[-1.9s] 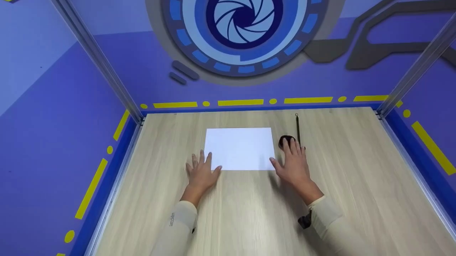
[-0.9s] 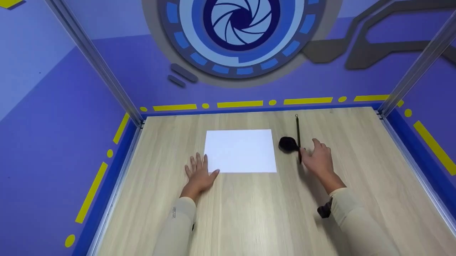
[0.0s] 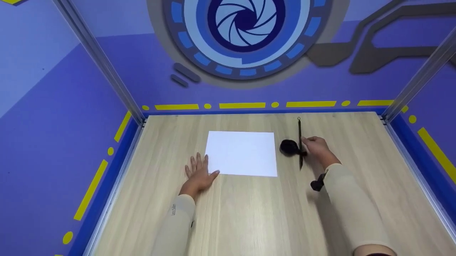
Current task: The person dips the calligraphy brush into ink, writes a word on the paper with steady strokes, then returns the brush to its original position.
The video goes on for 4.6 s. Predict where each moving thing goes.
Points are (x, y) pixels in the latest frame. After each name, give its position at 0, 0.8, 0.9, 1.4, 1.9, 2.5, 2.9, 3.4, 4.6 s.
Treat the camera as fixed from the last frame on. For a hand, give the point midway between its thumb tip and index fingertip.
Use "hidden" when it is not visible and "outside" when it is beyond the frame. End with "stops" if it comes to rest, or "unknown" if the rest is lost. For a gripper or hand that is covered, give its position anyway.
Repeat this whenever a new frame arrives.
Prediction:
dark calligraphy brush: (300, 144) (301, 143) (301, 143) (301, 143) (303, 142) (315, 137) (318, 136) (323, 136) (316, 138)
right hand: (306, 141) (301, 144) (301, 145) (303, 147) (303, 143) (316, 137) (319, 138) (321, 140) (311, 143)

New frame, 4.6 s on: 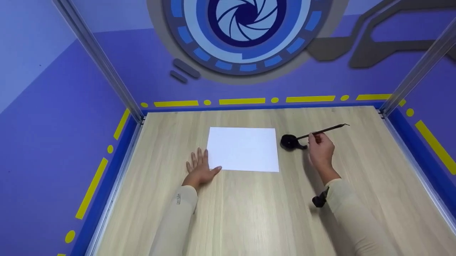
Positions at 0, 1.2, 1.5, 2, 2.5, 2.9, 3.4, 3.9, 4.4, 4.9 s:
dark calligraphy brush: (318, 132) (306, 134) (314, 131) (324, 133) (323, 130) (326, 129) (324, 128) (329, 126) stops
right hand: (312, 138) (303, 139) (309, 137) (320, 137) (320, 134) (323, 134) stops

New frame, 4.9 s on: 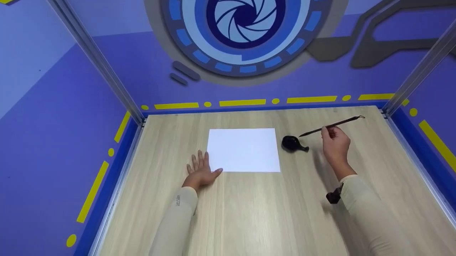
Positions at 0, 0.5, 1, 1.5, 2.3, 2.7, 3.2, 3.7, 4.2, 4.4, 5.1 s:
dark calligraphy brush: (329, 127) (328, 129) (334, 128) (325, 125) (311, 127) (290, 128) (259, 133) (244, 131) (237, 131) (235, 132) (233, 132)
right hand: (324, 132) (325, 134) (328, 133) (319, 129) (306, 131) (284, 133) (255, 137) (240, 136) (234, 135) stops

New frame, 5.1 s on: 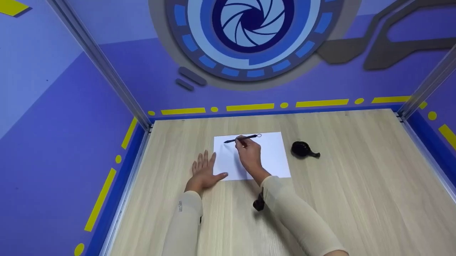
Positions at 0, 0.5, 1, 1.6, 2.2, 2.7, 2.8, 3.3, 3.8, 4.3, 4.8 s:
dark calligraphy brush: (241, 139) (239, 139) (238, 141) (238, 140) (238, 141) (239, 139) (239, 139) (235, 143) (235, 145) (246, 137) (252, 136)
right hand: (238, 143) (236, 143) (237, 144) (236, 144) (236, 145) (236, 146) (236, 147) (234, 152) (234, 152) (245, 145) (248, 141)

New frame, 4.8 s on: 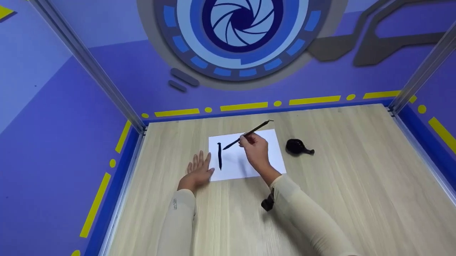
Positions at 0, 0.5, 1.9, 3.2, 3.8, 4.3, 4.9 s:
dark calligraphy brush: (246, 135) (239, 139) (233, 141) (235, 141) (242, 136) (242, 139) (241, 140)
right hand: (243, 140) (236, 143) (231, 145) (235, 150) (240, 142) stops

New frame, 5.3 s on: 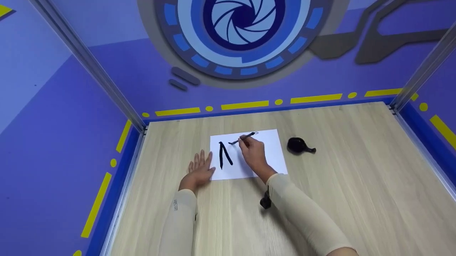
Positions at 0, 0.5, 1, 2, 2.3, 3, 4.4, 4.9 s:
dark calligraphy brush: (243, 138) (243, 139) (242, 140) (252, 136) (256, 135) (253, 138) stops
right hand: (241, 142) (241, 144) (240, 146) (249, 141) (253, 140) (250, 141) (250, 146) (251, 147)

